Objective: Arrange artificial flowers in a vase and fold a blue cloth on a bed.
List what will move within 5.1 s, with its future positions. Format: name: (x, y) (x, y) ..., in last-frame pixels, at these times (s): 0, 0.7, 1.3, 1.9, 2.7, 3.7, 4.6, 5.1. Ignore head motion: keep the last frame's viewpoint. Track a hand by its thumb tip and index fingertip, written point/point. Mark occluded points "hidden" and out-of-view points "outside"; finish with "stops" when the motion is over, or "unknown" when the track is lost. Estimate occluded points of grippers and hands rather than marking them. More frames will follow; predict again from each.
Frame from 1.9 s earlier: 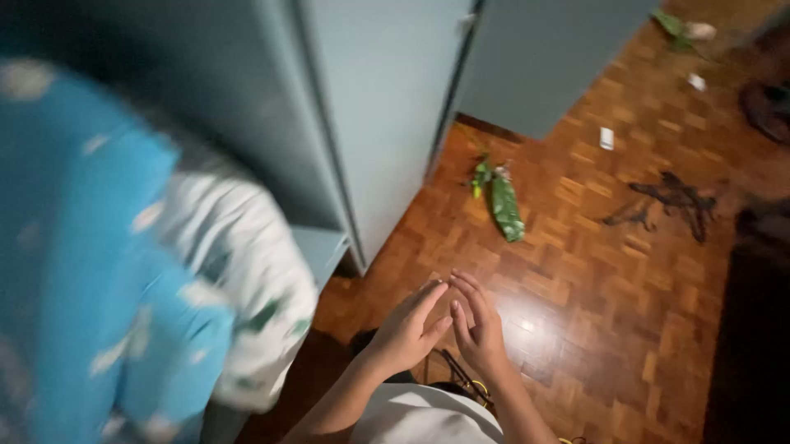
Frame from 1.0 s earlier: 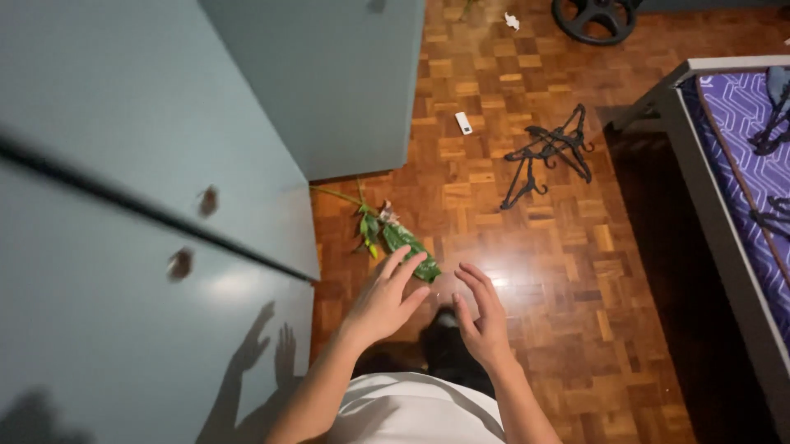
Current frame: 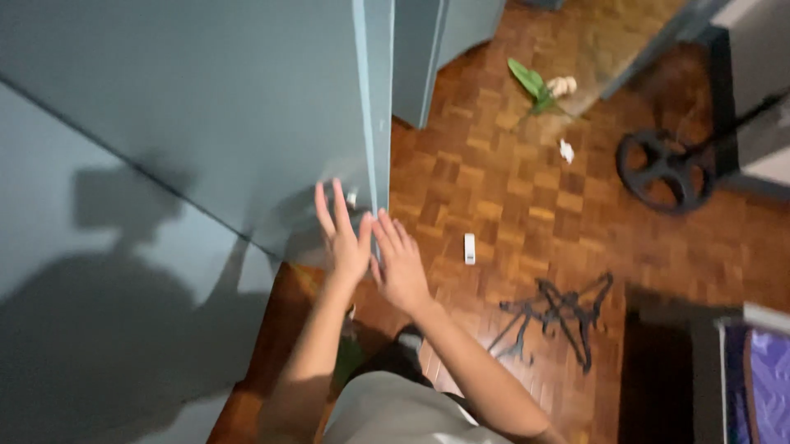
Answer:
blue-gray wardrobe door: (241, 111) (248, 59) (172, 11) outside outside hidden hidden hidden
blue-gray wardrobe door: hidden outside outside outside (231, 8) stops
blue-gray wardrobe door: (416, 59) (416, 59) (416, 59) (416, 59) outside outside outside (241, 158)
blue-gray wardrobe door: (469, 27) (469, 27) (469, 27) (469, 27) (469, 27) (469, 27) outside outside
left hand: (369, 217)/(339, 182) (374, 104)/(341, 80) (322, 44)/(294, 17) (295, 36)/outside outside outside outside outside
right hand: (372, 258)/(372, 220) (404, 125)/(397, 83) outside (298, 0)/outside outside outside outside outside

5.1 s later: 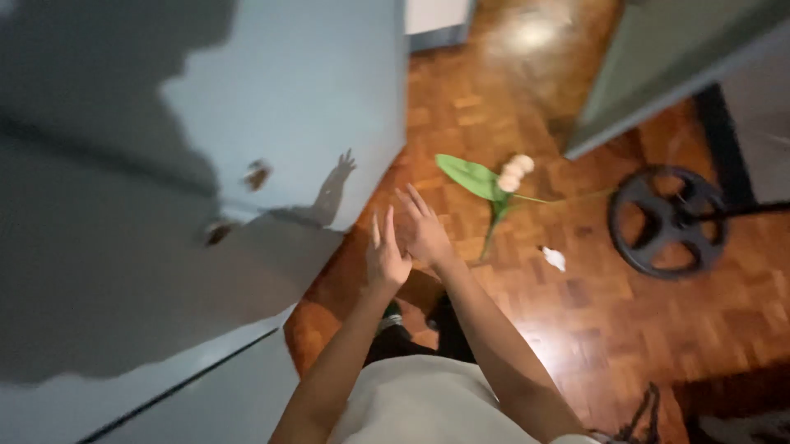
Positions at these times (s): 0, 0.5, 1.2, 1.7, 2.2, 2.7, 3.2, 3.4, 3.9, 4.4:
peach pom-pom flowers with a large leaf: (500, 183) (500, 183) (500, 183) (500, 183) (502, 177) (511, 180) (544, 179) (572, 194) (649, 276) outside
left hand: (407, 254)/(389, 209) (510, 231)/(506, 196) (498, 185)/(494, 165) (482, 189)/(485, 173) (487, 186)/(492, 168) (490, 187)/(487, 186) (523, 191)/(523, 190) (548, 203)/(552, 200) (595, 246)/(591, 243) (581, 372)/(599, 391)
right hand: (403, 235)/(394, 190) (525, 233)/(535, 215) (514, 188)/(522, 185) (498, 190)/(518, 184) (507, 192)/(509, 176) (507, 197)/(524, 183) (535, 191)/(557, 177) (560, 204)/(572, 196) (634, 303)/(696, 361) (607, 398)/(619, 430)

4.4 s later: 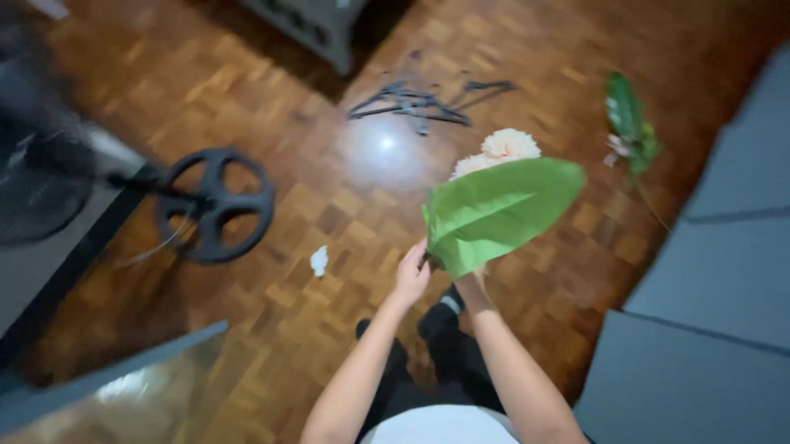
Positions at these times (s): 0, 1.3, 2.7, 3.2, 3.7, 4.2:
peach pom-pom flowers with a large leaf: (491, 197) (684, 82) (633, 89) (597, 109) (589, 120) (587, 115)
pink lily stem with green buds: (634, 150) (634, 150) (634, 150) (632, 156) (617, 150) (620, 151)
left hand: (430, 259)/(432, 238) (648, 119)/(650, 114) (630, 107)/(625, 91) (601, 123)/(593, 125) (595, 131)/(584, 137) (594, 129)/(584, 136)
right hand: (436, 240)/(453, 220) (664, 136)/(669, 117) (650, 148)/(653, 151) (628, 166)/(637, 169) (605, 158)/(609, 156) (614, 158)/(615, 160)

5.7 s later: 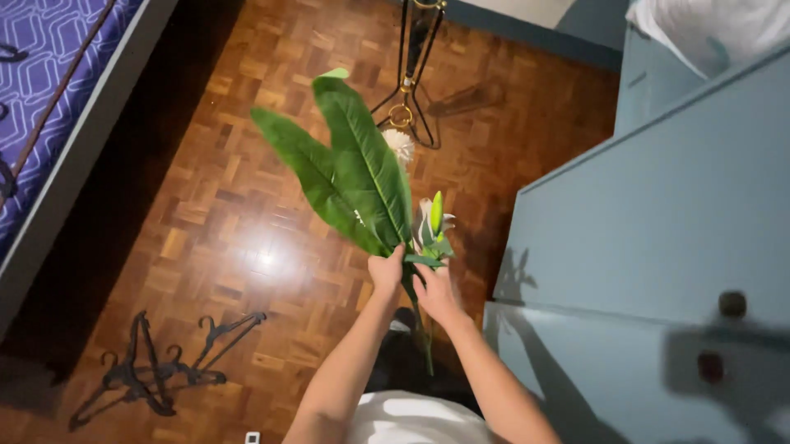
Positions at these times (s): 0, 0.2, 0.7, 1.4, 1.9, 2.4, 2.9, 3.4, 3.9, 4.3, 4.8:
peach pom-pom flowers with a large leaf: (352, 191) (351, 177) (296, 108) (232, 23) outside outside outside outside outside outside outside
pink lily stem with green buds: (434, 234) (452, 214) (482, 83) outside outside outside outside outside outside outside outside
large glossy green leaf on a long stem: (367, 166) (365, 150) (286, 75) outside outside outside outside outside outside outside outside
left hand: (407, 245)/(392, 248) (413, 225)/(398, 237) (362, 119)/(360, 144) (308, 54)/(303, 73) (260, 23)/(251, 24) outside outside (388, 16)/(382, 16) (342, 20)/(336, 42) (368, 11)/(360, 30) (366, 13)/(362, 30)
right hand: (410, 274)/(408, 261) (432, 256)/(437, 230) (485, 121)/(483, 96) outside outside outside outside outside outside outside outside

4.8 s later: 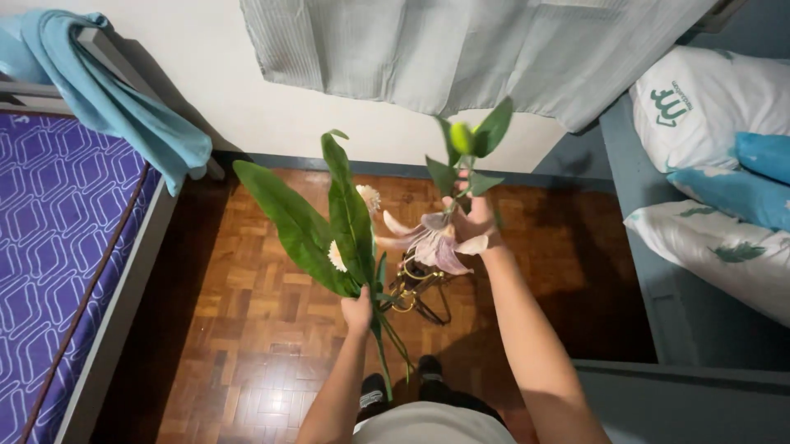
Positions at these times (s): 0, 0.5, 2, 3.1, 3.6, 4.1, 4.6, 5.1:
peach pom-pom flowers with a large leaf: (333, 247) (313, 250) (336, 236) (299, 308) (320, 341) (338, 330) (324, 332) (327, 323)
pink lily stem with green buds: (451, 216) (441, 197) (308, 249) stops
large glossy green leaf on a long stem: (349, 216) (321, 202) (327, 179) (396, 286) (586, 228) (631, 144) (614, 133) (552, 142)
left hand: (367, 283)/(365, 296) (359, 270)/(362, 285) (376, 286)/(373, 285) (351, 324)/(344, 334) (380, 346)/(373, 359) (392, 344)/(377, 354) (374, 351)/(370, 353) (377, 338)/(365, 347)
right hand: (437, 196)/(451, 179) (433, 212)/(432, 208) (392, 293)/(394, 284) (444, 321)/(445, 320) (558, 273)/(557, 277) (558, 176)/(547, 180) (561, 149)/(554, 152) (476, 191)/(468, 195)

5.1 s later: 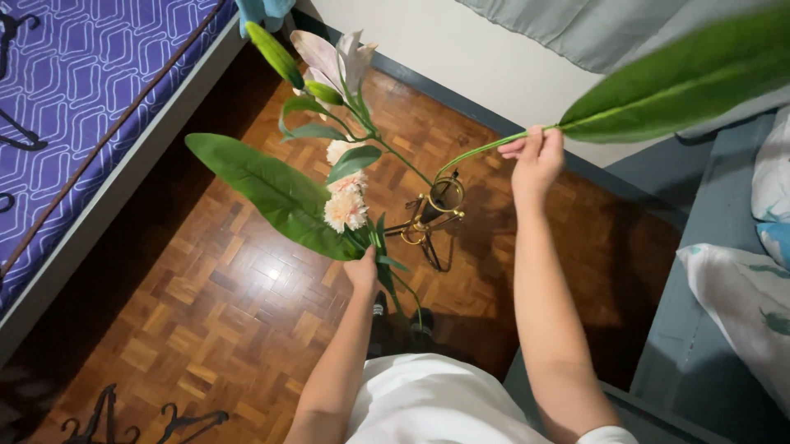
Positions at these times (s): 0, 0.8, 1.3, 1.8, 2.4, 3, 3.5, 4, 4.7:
peach pom-pom flowers with a large leaf: (336, 207) (349, 202) (326, 192) (322, 194) (331, 221) (483, 147) (554, 41) outside (486, 35)
large glossy green leaf on a long stem: (673, 84) (517, 9) (402, 3) (342, 21) stops
left hand: (375, 242)/(361, 246) (390, 245)/(373, 241) (381, 230)/(362, 224) (377, 229)/(361, 227) (433, 271)/(412, 273) (484, 291)/(469, 252) (469, 213)/(474, 196) (456, 161)/(460, 155) (425, 174)/(427, 174)
right hand: (545, 126)/(534, 127) (430, 179)/(439, 159) (430, 197)/(438, 174) (431, 238)/(421, 220) (441, 290)/(443, 291) (494, 257)/(496, 259) (518, 120)/(512, 132) (498, 70)/(479, 88) (460, 138)/(462, 157)

